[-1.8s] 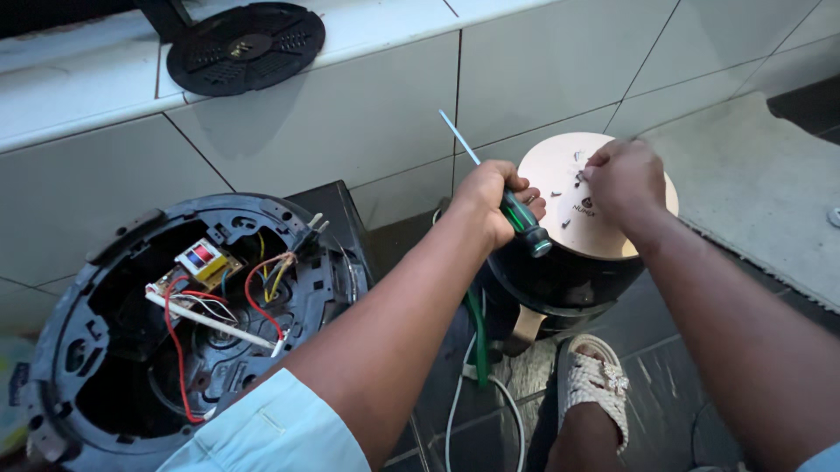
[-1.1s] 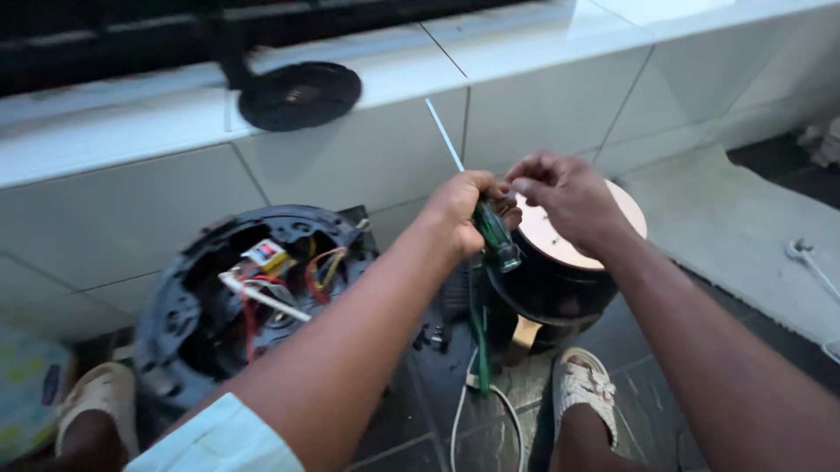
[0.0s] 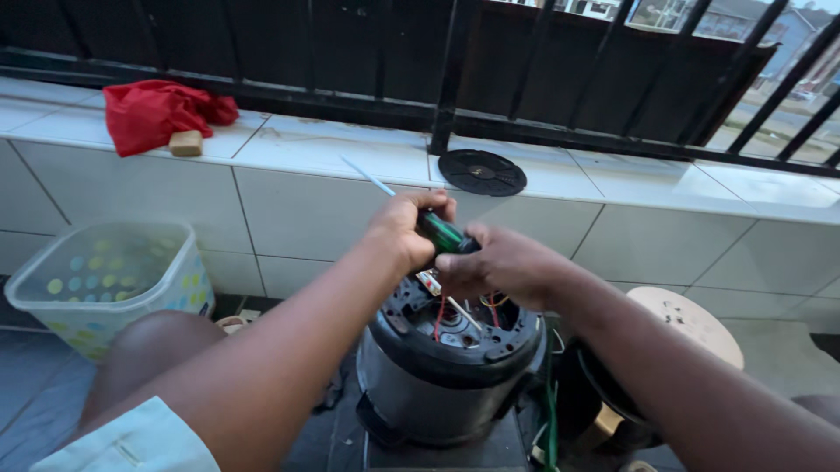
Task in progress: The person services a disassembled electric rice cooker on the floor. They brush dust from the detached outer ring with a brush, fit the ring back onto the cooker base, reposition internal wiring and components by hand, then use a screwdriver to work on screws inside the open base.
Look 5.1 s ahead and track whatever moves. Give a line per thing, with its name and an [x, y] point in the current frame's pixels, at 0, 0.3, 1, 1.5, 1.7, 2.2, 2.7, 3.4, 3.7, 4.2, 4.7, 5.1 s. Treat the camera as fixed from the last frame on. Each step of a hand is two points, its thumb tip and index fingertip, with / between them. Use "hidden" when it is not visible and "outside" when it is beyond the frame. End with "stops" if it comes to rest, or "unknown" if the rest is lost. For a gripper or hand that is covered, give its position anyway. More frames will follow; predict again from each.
green and black screwdriver: [420, 216] [429, 211] [565, 179] [571, 182] [574, 185] [562, 196] [573, 204] [748, 332] [719, 348] [702, 334] [679, 293] [599, 236]
small metal screw: hidden hidden [436, 197] [445, 200] [449, 204] [445, 210] [460, 216] hidden hidden hidden hidden hidden
left hand: [439, 192]/[437, 192] [355, 151]/[396, 185] [419, 199]/[430, 194] [435, 197]/[443, 198] [438, 203]/[445, 203] [439, 207]/[444, 209] [450, 210]/[457, 211] [620, 312]/[628, 320] [630, 315]/[642, 312] [636, 329]/[652, 319] [621, 288]/[618, 276] [482, 197]/[470, 209]
right hand: [440, 258]/[445, 258] [494, 210]/[481, 227] [661, 152]/[640, 171] [666, 159]/[643, 177] [666, 159]/[642, 180] [650, 175]/[634, 190] [659, 184]/[642, 201] [700, 329]/[690, 318] [670, 356]/[675, 351] [655, 354]/[666, 350] [643, 318]/[651, 310] [574, 268]/[579, 256]

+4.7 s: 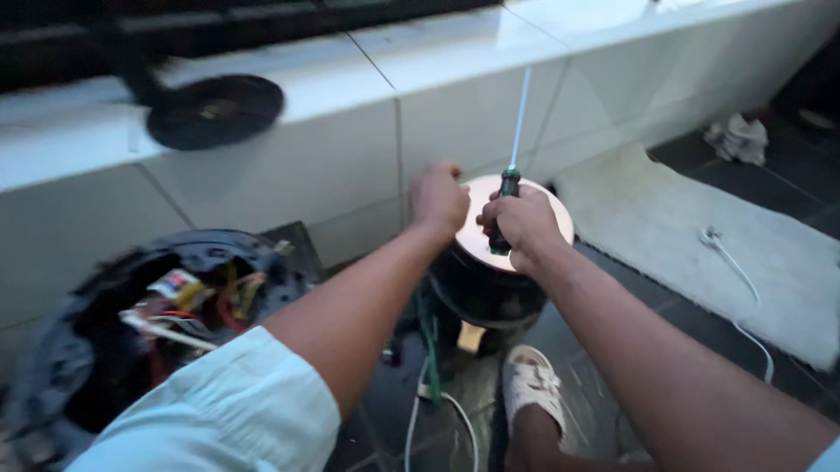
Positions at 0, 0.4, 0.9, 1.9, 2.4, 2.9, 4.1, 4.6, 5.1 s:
green and black screwdriver: [512, 170] [406, 140] [343, 118] [347, 165] [308, 187] [304, 186] [363, 149] [348, 124] [333, 120]
round black vented cover: [214, 111] [214, 111] [214, 111] [159, 217] [96, 284] [67, 302] [188, 197] [220, 148] [200, 118]
bunch of small screws: [209, 111] [209, 111] [210, 111] [159, 216] [57, 295] [40, 320] [57, 238] hidden hidden
left hand: [461, 184]/[457, 171] [271, 134]/[271, 152] [246, 127]/[261, 128] [211, 239]/[215, 265] [157, 256]/[210, 243] [162, 281]/[178, 263] [134, 169]/[140, 188] [235, 175]/[251, 178] [254, 152]/[273, 148]
right hand: [486, 211]/[492, 199] [392, 189]/[396, 171] [334, 178]/[338, 157] [306, 209]/[321, 195] [279, 240]/[293, 223] [278, 243]/[291, 224] [325, 191]/[335, 180] [307, 151]/[317, 145] [306, 159]/[314, 152]

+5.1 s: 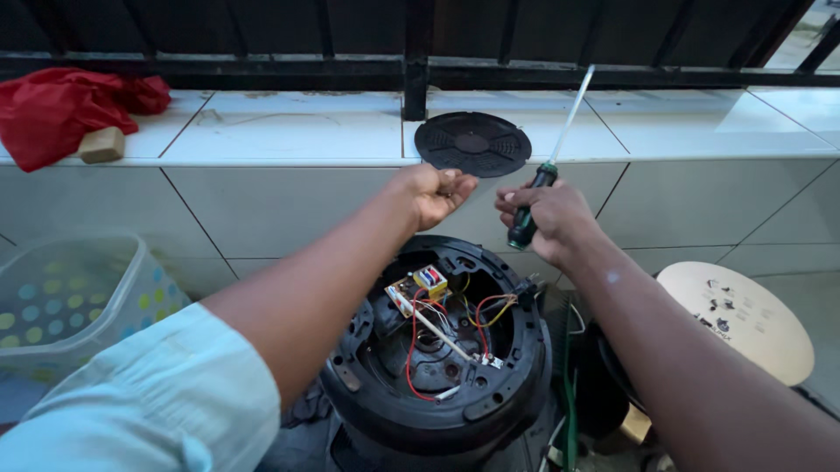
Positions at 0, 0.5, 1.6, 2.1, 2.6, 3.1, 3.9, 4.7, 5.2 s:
green and black screwdriver: [550, 165] [517, 162] [497, 221] [526, 219] [524, 207] [521, 214] [514, 237] [512, 218] [533, 184]
bunch of small screws: hidden hidden hidden [384, 218] [366, 193] [367, 195] [378, 211] hidden hidden
left hand: [457, 174]/[470, 174] [460, 198]/[473, 205] [476, 244]/[493, 250] [399, 175]/[406, 187] [376, 152]/[384, 158] [381, 155]/[388, 166] [393, 172]/[396, 183] [389, 172]/[393, 186] [398, 177]/[403, 188]
right hand: [511, 193]/[519, 188] [493, 203]/[499, 198] [485, 269]/[485, 263] [543, 263]/[538, 223] [543, 244]/[534, 203] [540, 253]/[530, 210] [539, 273]/[534, 238] [562, 249]/[557, 208] [613, 156]/[600, 170]

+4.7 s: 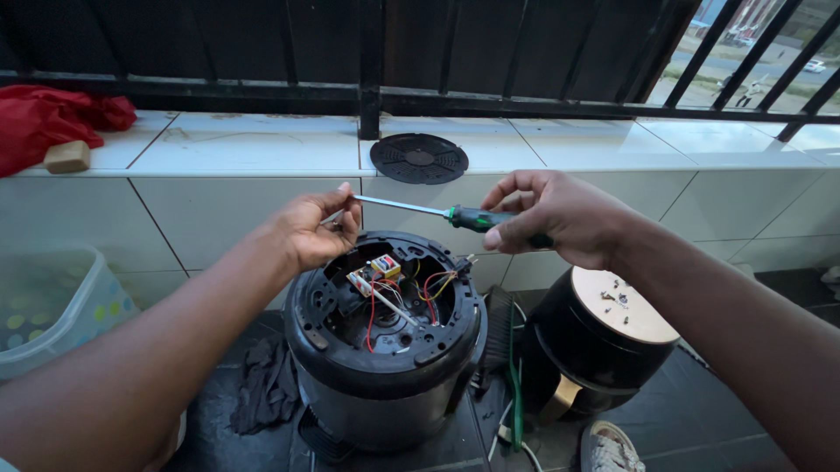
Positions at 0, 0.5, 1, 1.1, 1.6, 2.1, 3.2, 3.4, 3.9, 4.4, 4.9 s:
green and black screwdriver: [453, 215] [471, 191] [481, 192] [482, 193] [487, 193] [486, 191] [492, 194] [496, 195] [507, 196] [532, 199] [536, 216]
bunch of small screws: hidden hidden [353, 228] [354, 229] [356, 228] [358, 228] [369, 233] [373, 237] [375, 242] [364, 259] hidden
left hand: [348, 186]/[352, 198] [355, 189]/[360, 199] [368, 199]/[374, 206] [364, 192]/[371, 205] [371, 202]/[375, 209] [370, 200]/[374, 208] [387, 198]/[393, 209] [385, 187]/[396, 218] [380, 178]/[399, 222] [369, 205]/[389, 247] [417, 283]/[422, 288]
right hand: [492, 236]/[489, 207] [529, 166]/[522, 179] [542, 162]/[536, 180] [542, 162]/[537, 179] [549, 163]/[542, 179] [550, 161]/[543, 179] [553, 159]/[549, 177] [556, 155]/[553, 176] [574, 151]/[569, 173] [601, 140]/[592, 172] [594, 141]/[592, 177]

